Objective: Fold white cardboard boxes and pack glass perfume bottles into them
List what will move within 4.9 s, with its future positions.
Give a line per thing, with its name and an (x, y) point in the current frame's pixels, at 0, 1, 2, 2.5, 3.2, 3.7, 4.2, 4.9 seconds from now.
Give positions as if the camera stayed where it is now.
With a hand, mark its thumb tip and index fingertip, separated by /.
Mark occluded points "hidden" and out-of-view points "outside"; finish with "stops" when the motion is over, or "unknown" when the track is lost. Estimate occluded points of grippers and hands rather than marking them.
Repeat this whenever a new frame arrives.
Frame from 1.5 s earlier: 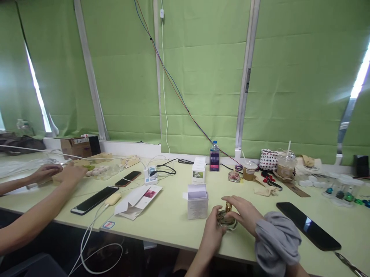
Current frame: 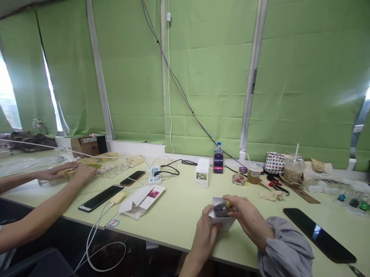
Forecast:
white box with green flower picture: (223, 216) (220, 213) (220, 217) (217, 213) (204, 201) (206, 202) (211, 199) (201, 204)
left hand: (215, 225)/(214, 207) (216, 221)/(213, 206) (218, 232)/(218, 218) (218, 225)/(217, 212) (205, 209)/(205, 202) (204, 209)/(210, 210) (211, 208)/(218, 206) (189, 193)/(203, 190)
right hand: (234, 209)/(221, 200) (227, 208)/(218, 203) (233, 203)/(227, 206) (231, 204)/(224, 199) (222, 211)/(217, 208) (219, 218)/(210, 215) (213, 217)/(212, 204) (221, 216)/(213, 210)

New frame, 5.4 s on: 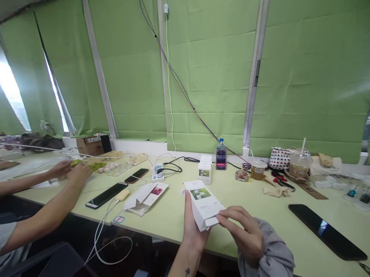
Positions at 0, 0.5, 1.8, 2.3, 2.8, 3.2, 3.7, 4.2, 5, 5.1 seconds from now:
white box with green flower picture: (203, 204) (204, 205) (204, 206) (204, 199) (214, 209) (215, 210) (215, 210) (215, 211) stops
left hand: (189, 189)/(205, 188) (188, 191)/(206, 191) (192, 193)/(203, 194) (214, 204)/(203, 192) (214, 211)/(202, 198) (210, 210)/(206, 197) (209, 209)/(202, 194) (211, 208)/(210, 199) (208, 196)/(208, 196) (207, 197)/(209, 196)
right hand: (228, 223)/(217, 217) (224, 225)/(215, 224) (222, 210)/(226, 208) (212, 227)/(204, 213) unknown

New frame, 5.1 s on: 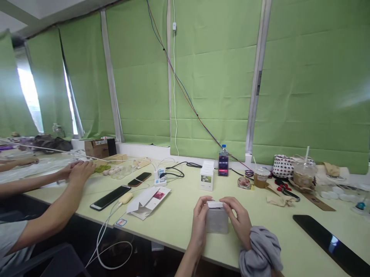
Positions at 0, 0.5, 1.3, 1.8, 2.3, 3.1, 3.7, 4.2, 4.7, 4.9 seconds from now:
white box with green flower picture: (217, 219) (218, 219) (218, 218) (219, 218) (218, 217) (218, 218) (218, 216) (224, 220) stops
left hand: (210, 202)/(211, 201) (211, 204)/(213, 201) (211, 203)/(211, 194) (213, 204)/(211, 193) (211, 204)/(212, 195) (212, 203)/(212, 196) (214, 212)/(214, 201) (215, 223)/(214, 210) (224, 223)/(224, 205) (221, 221)/(223, 205)
right hand: (226, 204)/(219, 203) (225, 206)/(218, 203) (224, 206)/(217, 203) (226, 206)/(217, 203) (226, 208)/(217, 203) (224, 209)/(218, 208) (228, 207)/(217, 204) (225, 221)/(217, 201) (233, 212)/(224, 209) (231, 217)/(223, 201)

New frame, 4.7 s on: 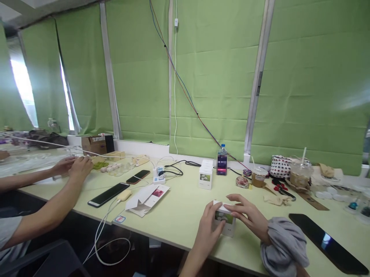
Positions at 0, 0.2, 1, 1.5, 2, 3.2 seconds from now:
white box with green flower picture: (224, 219) (225, 219) (202, 183) stops
plain white cardboard insert: (140, 199) (140, 199) (140, 195) (150, 188) (204, 220) (230, 218)
white box with pink flower picture: (154, 197) (154, 197) (154, 197) (154, 197) (154, 197) (197, 209)
left hand: (222, 220)/(222, 203) (220, 219)/(222, 204) (151, 192)/(134, 190) (156, 191)/(140, 185) (182, 204)/(176, 190) (200, 216)/(191, 204)
right hand: (231, 211)/(223, 207) (229, 215)/(221, 199) (201, 183)/(201, 175) (198, 197)/(195, 182) (218, 223)/(210, 217) (237, 237)/(229, 203)

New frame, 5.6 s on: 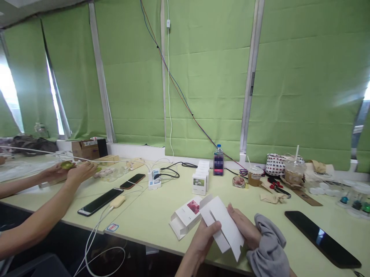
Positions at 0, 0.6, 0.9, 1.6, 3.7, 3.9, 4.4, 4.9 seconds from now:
plain white cardboard insert: (223, 225) (221, 229) (208, 218) (208, 218) hidden (229, 231) stops
white box with pink flower picture: (187, 215) (187, 215) (187, 215) (187, 215) (196, 204) (205, 197) (218, 209) (218, 211)
left hand: (219, 222)/(218, 206) (227, 234)/(217, 203) (212, 212)/(195, 195) (201, 204)/(207, 205) (192, 220)/(186, 199) (200, 215)/(190, 190) (215, 235)/(213, 199) (213, 231)/(214, 206)
right hand: (228, 203)/(217, 215) (222, 210)/(209, 206) (223, 213)/(212, 200) (217, 226)/(213, 202) unknown

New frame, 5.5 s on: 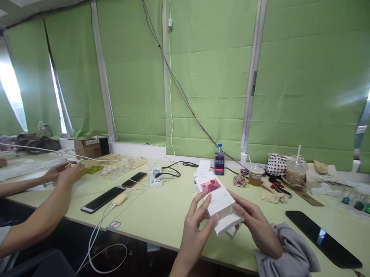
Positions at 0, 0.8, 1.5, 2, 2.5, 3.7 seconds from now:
white box with pink flower picture: (216, 198) (211, 193) (214, 195) (214, 196) (211, 205) (219, 223)
left hand: (215, 216)/(212, 195) (212, 221)/(213, 200) (220, 230)/(218, 207) (216, 226)/(218, 209) (204, 209)/(189, 187) (213, 227)/(216, 208)
right hand: (234, 203)/(225, 190) (235, 205)/(228, 189) (233, 206)/(227, 190) (230, 207)/(224, 195) (222, 214)/(215, 199) (223, 207)/(219, 201)

